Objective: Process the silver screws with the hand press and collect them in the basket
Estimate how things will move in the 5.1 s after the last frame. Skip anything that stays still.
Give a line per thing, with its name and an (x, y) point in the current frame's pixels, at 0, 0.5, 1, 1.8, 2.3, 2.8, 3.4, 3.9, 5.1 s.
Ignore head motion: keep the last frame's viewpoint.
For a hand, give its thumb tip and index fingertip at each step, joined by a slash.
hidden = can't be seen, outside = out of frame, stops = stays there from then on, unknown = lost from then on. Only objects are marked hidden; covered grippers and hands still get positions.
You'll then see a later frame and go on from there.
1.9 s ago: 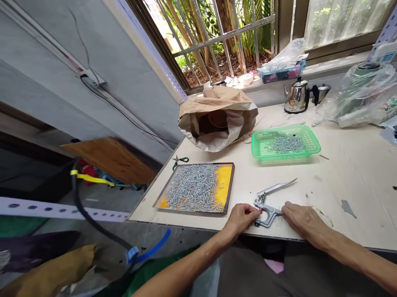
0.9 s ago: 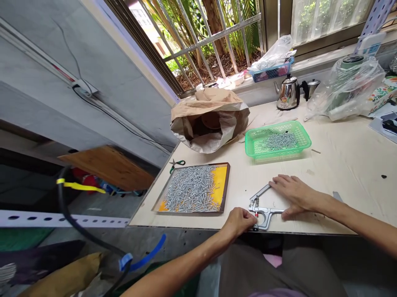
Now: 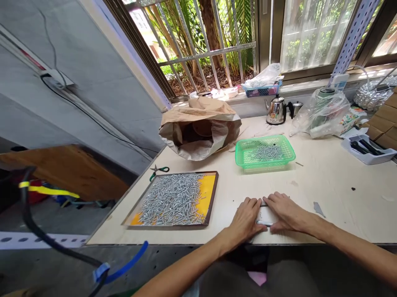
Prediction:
metal hand press pliers: (264, 214) (263, 212) (252, 222) (248, 223) (249, 220) (250, 221) (251, 224) (251, 223) (264, 216)
silver screw: hidden hidden hidden hidden (228, 213) (241, 229) (242, 231) (242, 231) hidden
left hand: (267, 227)/(265, 202) (266, 212)/(263, 209) (301, 262)/(288, 223) (201, 196)/(203, 199) (222, 208)/(224, 210) (243, 226)/(240, 233) (240, 230)/(239, 237) (242, 231)/(239, 238) (269, 220)/(267, 209)
right hand: (274, 231)/(265, 203) (272, 209)/(269, 210) (251, 212)/(246, 213) (263, 160)/(263, 161) (267, 217)/(268, 224) (272, 220)/(269, 228) (274, 221)/(269, 229) (270, 223)/(267, 227) (277, 217)/(272, 208)

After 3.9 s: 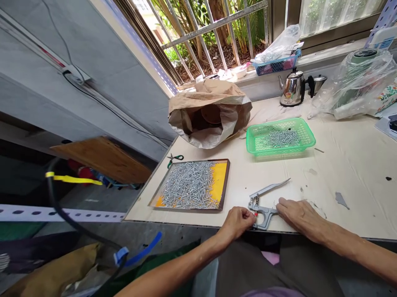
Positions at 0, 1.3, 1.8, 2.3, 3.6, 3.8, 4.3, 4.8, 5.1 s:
metal hand press pliers: (264, 211) (279, 205) (264, 201) (260, 210) (265, 204) (266, 206) (265, 209) stops
silver screw: hidden hidden hidden hidden (245, 203) (254, 208) (255, 214) (255, 218) (255, 218)
left hand: (255, 219)/(253, 224) (283, 209)/(282, 198) (284, 206)/(288, 201) (296, 228)/(298, 225) (242, 199)/(244, 201) (254, 206)/(254, 208) (258, 213)/(255, 220) (258, 217)/(253, 224) (257, 217)/(253, 224)
right hand: (285, 212)/(282, 216) (292, 206)/(287, 197) (290, 198)/(286, 184) unknown

